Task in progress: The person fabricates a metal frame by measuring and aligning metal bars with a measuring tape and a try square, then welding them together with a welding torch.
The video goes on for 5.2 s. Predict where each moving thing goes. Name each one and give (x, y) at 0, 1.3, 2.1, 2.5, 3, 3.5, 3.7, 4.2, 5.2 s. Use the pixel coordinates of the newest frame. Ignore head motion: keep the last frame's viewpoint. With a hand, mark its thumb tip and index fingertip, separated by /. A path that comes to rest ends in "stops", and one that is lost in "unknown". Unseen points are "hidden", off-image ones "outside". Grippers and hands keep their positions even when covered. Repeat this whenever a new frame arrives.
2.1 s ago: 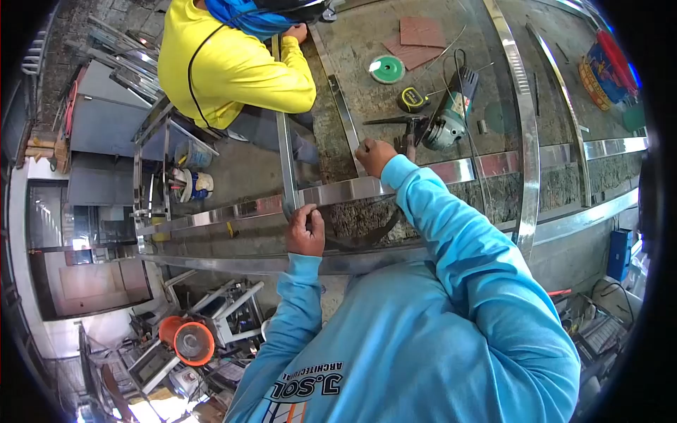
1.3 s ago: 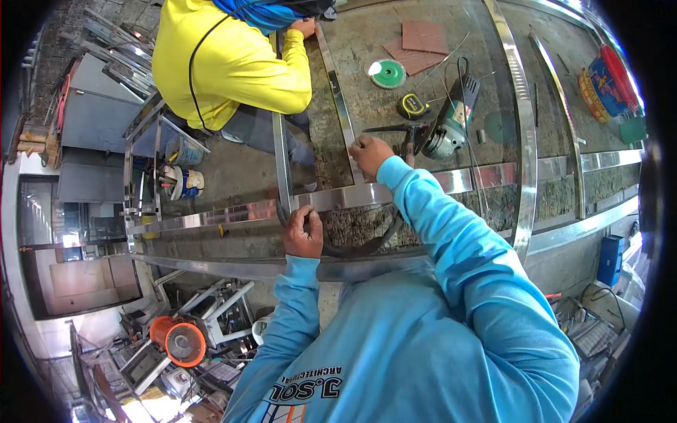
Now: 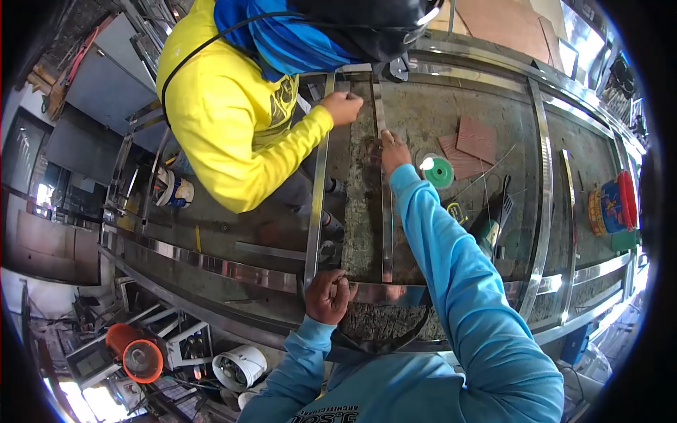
flat steel ruler strip: (379, 110) (345, 234) (368, 302) (351, 289) (357, 294) (351, 291) (353, 293) (362, 297) (359, 299)
left hand: (347, 281)/(342, 272) (337, 308)/(332, 297) (364, 283)/(360, 270) (359, 304)/(354, 290) (357, 305)/(352, 287) (360, 308)/(355, 288) (359, 309)/(355, 288) (362, 311)/(357, 292) (357, 308)/(353, 288)
right hand: (378, 139)/(380, 131) (372, 253)/(377, 239) (402, 295)/(393, 280) (389, 282)/(385, 273) (391, 287)/(387, 281) (383, 290)/(379, 284) (388, 295)/(382, 284) (386, 303)/(385, 290) (385, 312)/(384, 296)

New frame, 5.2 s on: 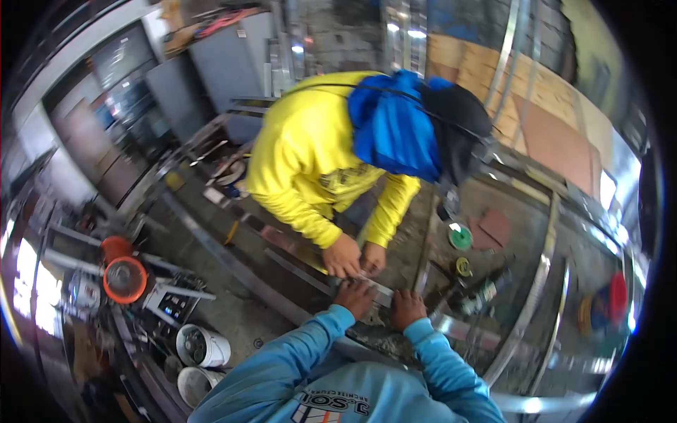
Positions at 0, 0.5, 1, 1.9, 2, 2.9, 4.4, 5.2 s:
short stainless steel square tube: (428, 241) (428, 241) (428, 241) (428, 241) (428, 241) (410, 223) (398, 237) (396, 243)
flat steel ruler strip: (379, 289) (384, 289) (378, 288) (522, 263) (521, 274) (497, 245) hidden hidden
left hand: (370, 303)/(375, 285) (379, 306)/(379, 289) (376, 304)/(376, 290) (384, 291)/(383, 282) (407, 283)/(403, 273) (409, 239)/(398, 227) (411, 214)/(407, 216) (404, 217)/(404, 223)
right hand: (392, 308)/(396, 295) (388, 308)/(393, 302) (397, 301)/(398, 297) (524, 284)/(530, 283) (516, 285)/(524, 284) (389, 258)/(406, 258) (379, 259)/(382, 262) (378, 260)/(383, 262)

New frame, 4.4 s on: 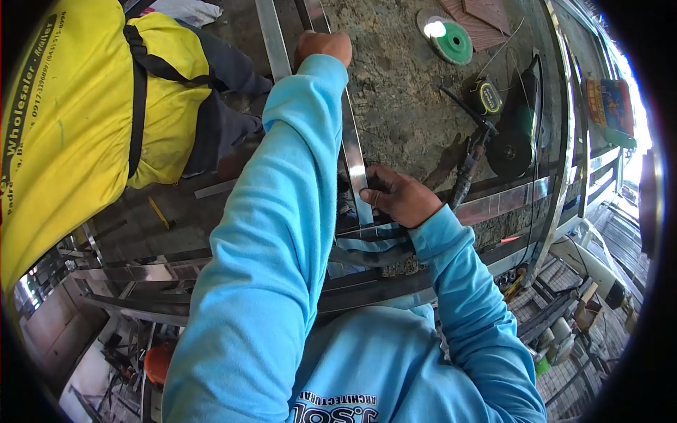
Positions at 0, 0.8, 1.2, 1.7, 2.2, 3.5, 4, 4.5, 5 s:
short stainless steel square tube: (345, 100) (345, 105) (348, 106) (348, 108) (351, 117) hidden (345, 116) (338, 105) (347, 109)
black TIG welding torch: (473, 157) (473, 157) (473, 157) (473, 157) (473, 157) (473, 157) (473, 157) (475, 146) (526, 179)
left hand: (335, 40)/(326, 47) (318, 46)/(323, 53) (318, 48)/(321, 55) (320, 50)/(324, 54) (328, 51)/(321, 50) unknown
right hand: (363, 193)/(364, 181) (362, 193)/(365, 178) (363, 192)/(366, 180) (363, 192)/(367, 181) (456, 216)/(453, 214) unknown

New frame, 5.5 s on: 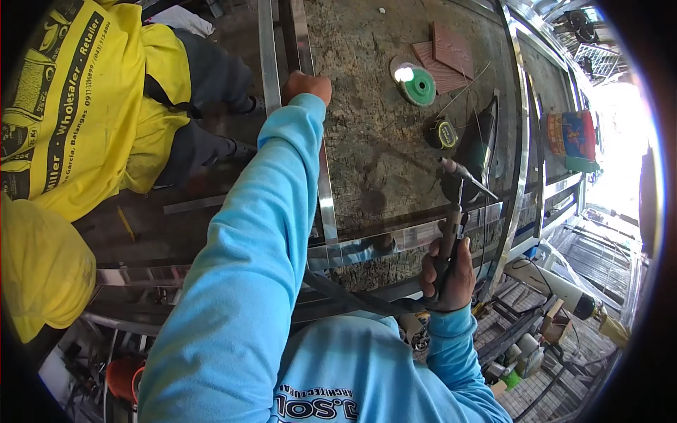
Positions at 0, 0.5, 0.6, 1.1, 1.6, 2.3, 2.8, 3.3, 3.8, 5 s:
black TIG welding torch: (453, 220) (460, 259) (416, 254) (382, 244) (374, 239) (394, 224) (380, 238) (382, 246) (383, 248) (375, 241)
left hand: (319, 84)/(304, 81) (317, 80)/(309, 83) (313, 74)/(311, 77) (304, 81)/(302, 82) (313, 77)/(302, 79) (310, 78)/(303, 79) (307, 83)/(306, 88) (307, 83)/(307, 86) (310, 77)/(305, 78) (302, 87)/(301, 90)
right hand: (474, 241)/(444, 233) (466, 276)/(475, 238) (432, 275)/(434, 236) (398, 262)/(387, 231) (394, 256)/(379, 227) (409, 248)/(401, 212) (392, 256)/(389, 222) (394, 267)/(391, 232) (395, 268)/(395, 233) (396, 263)/(384, 233)

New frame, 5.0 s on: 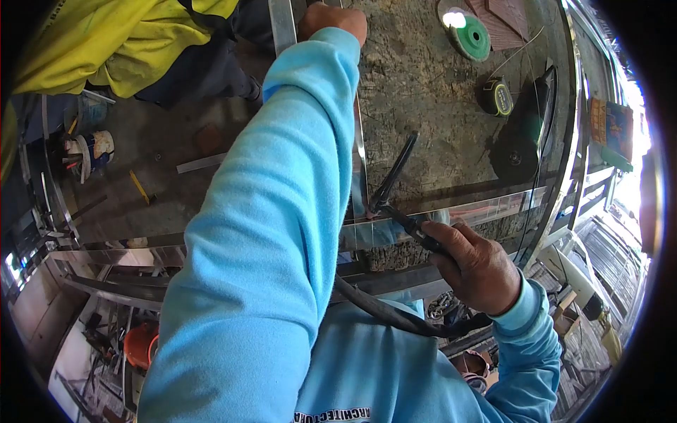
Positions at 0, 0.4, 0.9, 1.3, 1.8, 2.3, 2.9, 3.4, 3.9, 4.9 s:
short stainless steel square tube: (357, 97) (356, 96) (355, 98) (356, 98) (355, 98) (346, 73) (333, 42) (334, 31) (344, 1) outside
black TIG welding torch: (417, 228) (417, 227) (414, 231) (411, 229) (413, 232) (461, 179) (480, 175) (482, 175) (483, 175) (458, 31)
left hand: (325, 27)/(323, 31) (324, 28)/(321, 32) (326, 29)/(323, 34) (310, 28)/(305, 33) (320, 25)/(319, 27) (343, 17)/(331, 17) outside outside outside unknown
right hand: (440, 260)/(431, 223) (439, 258)/(435, 218) (436, 262)/(428, 225) (434, 259)/(425, 220) (436, 263)/(431, 224) (469, 202)/(486, 170) (483, 200)/(496, 176) (485, 198)/(497, 175) (486, 199)/(497, 175) (446, 35)/(460, 14)

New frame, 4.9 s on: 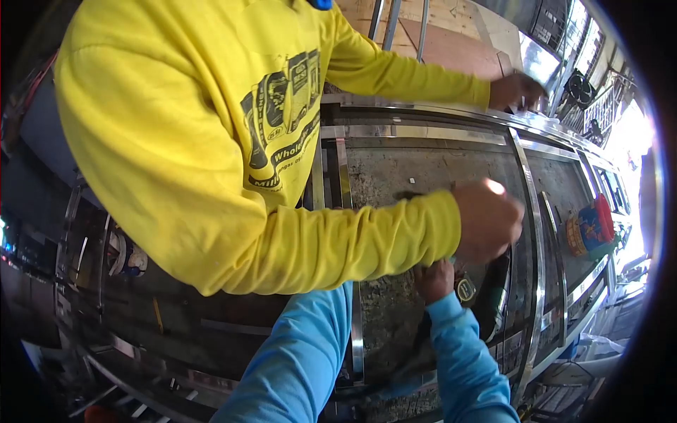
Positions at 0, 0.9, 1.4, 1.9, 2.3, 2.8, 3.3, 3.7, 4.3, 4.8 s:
black TIG welding torch: (421, 259) (370, 160) (364, 158) (365, 159) (364, 158) (362, 159) (361, 158) (358, 159) (356, 157) (362, 158)
left hand: (489, 246)/(491, 235) (347, 215)/(345, 219) (346, 221)/(344, 220) (350, 216)/(345, 219) (350, 215)/(347, 220) (349, 219)/(345, 222) (349, 222)/(341, 221) (351, 216)/(345, 219) stops
right hand: (414, 263)/(422, 247) (374, 177)/(375, 157) (372, 176)/(369, 158) (373, 177)/(370, 157) (373, 176)/(370, 158) (369, 176)/(365, 157) (370, 176)/(365, 158) (367, 177)/(363, 160) (368, 180)/(361, 160) (368, 175)/(367, 155)

